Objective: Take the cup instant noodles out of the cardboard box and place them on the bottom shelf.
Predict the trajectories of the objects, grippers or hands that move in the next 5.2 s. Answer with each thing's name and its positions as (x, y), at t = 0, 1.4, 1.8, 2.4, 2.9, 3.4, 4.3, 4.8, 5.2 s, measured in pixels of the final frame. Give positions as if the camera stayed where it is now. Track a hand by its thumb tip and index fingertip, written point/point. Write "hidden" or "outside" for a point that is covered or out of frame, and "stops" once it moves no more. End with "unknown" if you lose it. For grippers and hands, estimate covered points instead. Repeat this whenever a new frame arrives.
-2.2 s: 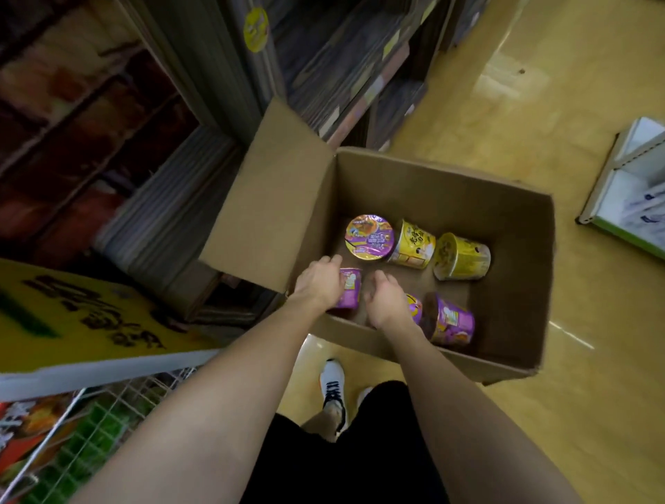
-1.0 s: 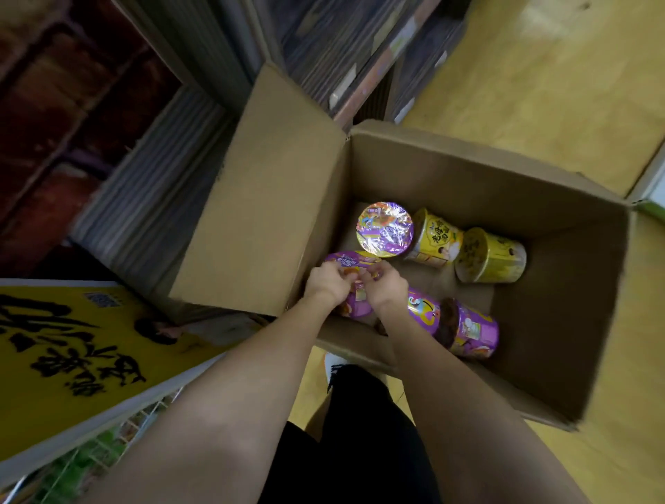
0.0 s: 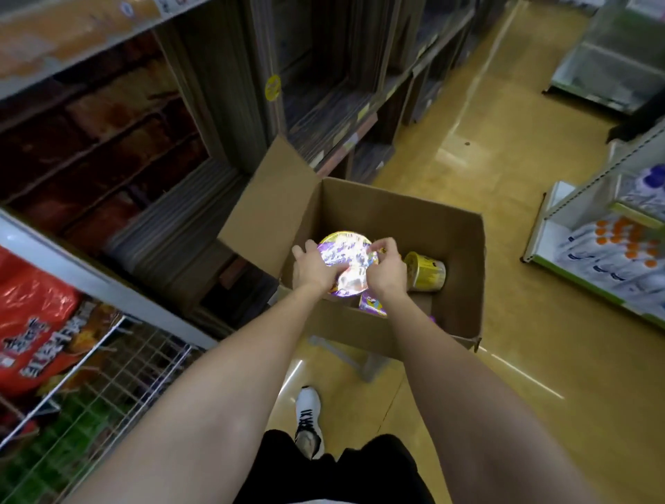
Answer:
purple instant noodle cup: (346, 264) (207, 502) outside (219, 425) (201, 407) (192, 409) stops
left hand: (348, 267)/(316, 252) outside/(168, 494) outside/(170, 502) (204, 427)/(195, 430) (186, 412)/(178, 414) (181, 415)/(177, 418) (190, 417)/(178, 409) (191, 412)/(174, 409) (198, 415)/(174, 410)
right hand: (381, 273)/(372, 253) (212, 475)/(224, 456) (203, 485)/(218, 466) (219, 413)/(227, 402) (204, 400)/(209, 393) (199, 410)/(200, 396) (196, 410)/(189, 396) (198, 409)/(189, 403) (205, 417)/(188, 406)

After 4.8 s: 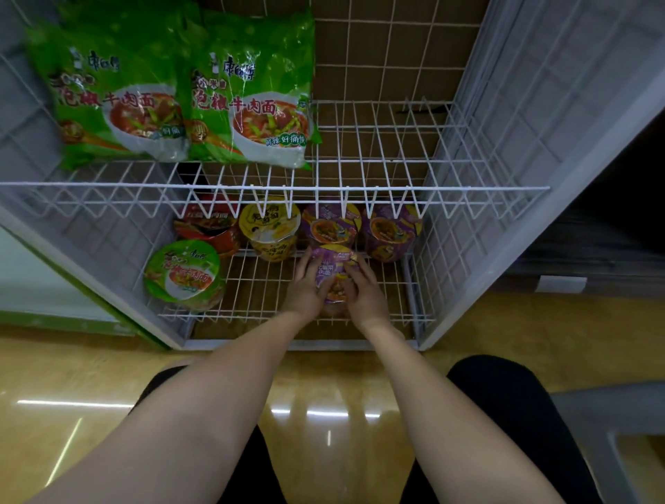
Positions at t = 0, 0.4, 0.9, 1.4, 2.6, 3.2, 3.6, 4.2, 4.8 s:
left hand: (332, 275)/(322, 252) (333, 289)/(320, 255) (347, 270)/(349, 239) unknown
right hand: (346, 279)/(343, 262) (342, 298)/(339, 263) (433, 271)/(418, 226) unknown

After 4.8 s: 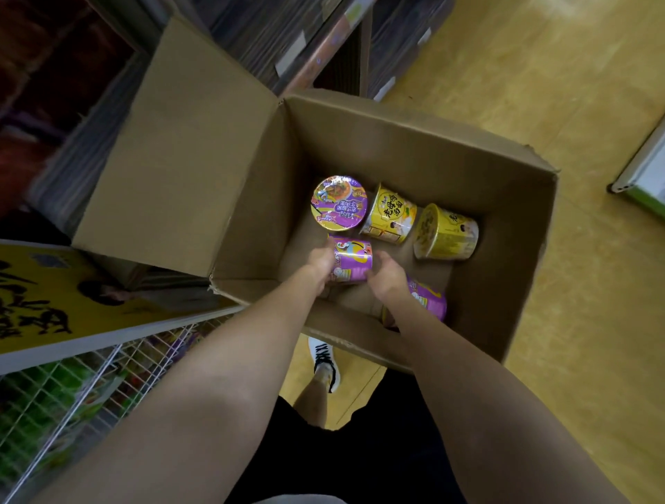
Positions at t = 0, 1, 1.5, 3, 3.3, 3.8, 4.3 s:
purple instant noodle cup: (351, 261) (348, 262) (310, 279) (166, 493) (192, 417) (211, 344) (210, 332)
left hand: (333, 238)/(340, 254) (316, 224)/(334, 249) (286, 259)/(293, 253) (133, 482)/(145, 481) (166, 412)/(178, 412) (200, 347)/(199, 343) (201, 339)/(187, 332)
right hand: (369, 272)/(373, 257) (329, 264)/(372, 238) (294, 273)/(352, 242) (177, 468)/(197, 463) (194, 400)/(216, 401) (215, 336)/(229, 328) (210, 326)/(216, 319)

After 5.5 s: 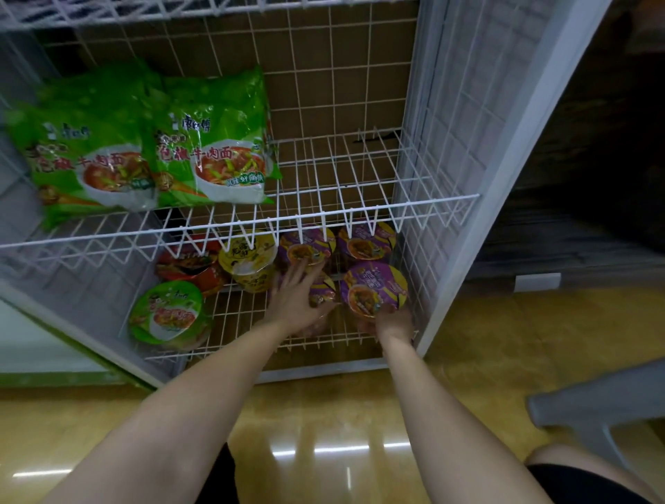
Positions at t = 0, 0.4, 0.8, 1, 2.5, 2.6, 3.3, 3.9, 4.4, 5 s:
purple instant noodle cup: (373, 293) (372, 291) (371, 291) (371, 289) (409, 162) (409, 162) hidden hidden hidden hidden
left hand: (338, 301)/(322, 260) (339, 296)/(319, 269) (338, 295)/(318, 269) (338, 294)/(318, 268) (345, 236)/(350, 248) (382, 152)/(388, 179) unknown
right hand: (386, 304)/(390, 301) (377, 300)/(382, 294) (379, 304)/(405, 295) (362, 305)/(370, 273) (465, 236)/(429, 234) (553, 161)/(505, 176) unknown

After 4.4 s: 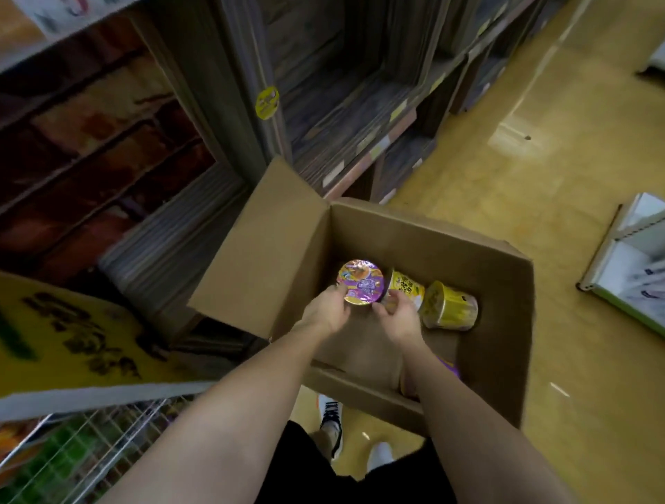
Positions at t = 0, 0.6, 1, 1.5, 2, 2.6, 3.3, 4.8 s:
purple instant noodle cup: (359, 283) (359, 278) (360, 279) (345, 295) (353, 293) (364, 299) (218, 492) (217, 418)
left hand: (348, 306)/(345, 290) (353, 287)/(339, 267) (345, 287)/(346, 280) (339, 291)/(328, 285) (344, 283)/(331, 288) (338, 285)/(325, 284) (168, 494)/(179, 473) (197, 421)/(199, 418)
right hand: (373, 304)/(386, 294) (361, 288)/(376, 273) (359, 288)/(369, 276) (364, 298)/(372, 283) (364, 293)/(373, 291) (377, 283)/(390, 277) (232, 464)/(244, 438) (221, 405)/(226, 398)

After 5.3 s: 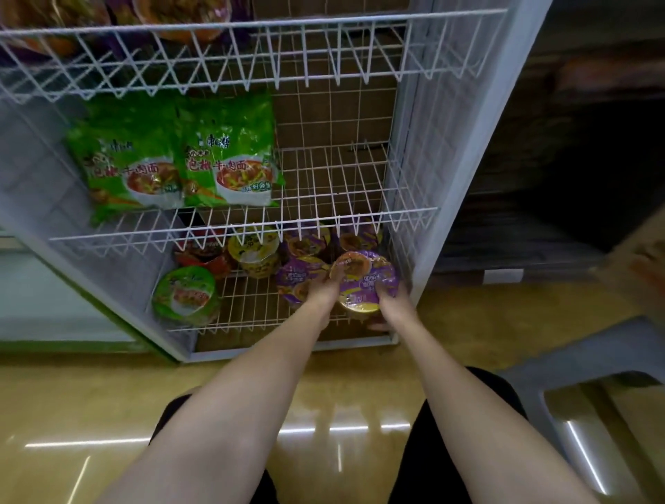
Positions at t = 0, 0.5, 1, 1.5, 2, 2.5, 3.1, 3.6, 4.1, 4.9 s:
purple instant noodle cup: (364, 282) (363, 253) (362, 242) (363, 232) (361, 223) (359, 221) (359, 215) (360, 218) (360, 218) hidden
left hand: (343, 264)/(337, 272) (348, 255)/(339, 258) (352, 249)/(334, 246) (347, 239)/(337, 238) (346, 241)/(345, 240) (350, 256)/(351, 241) (352, 259)/(351, 246) (341, 259)/(342, 257) (343, 283)/(352, 285) outside
right hand: (373, 276)/(385, 277) (374, 262)/(377, 267) (372, 250)/(371, 262) (366, 240)/(360, 255) (367, 245)/(362, 247) (370, 259)/(370, 243) (360, 254)/(356, 242) (366, 258)/(361, 249) (376, 286)/(374, 282) outside

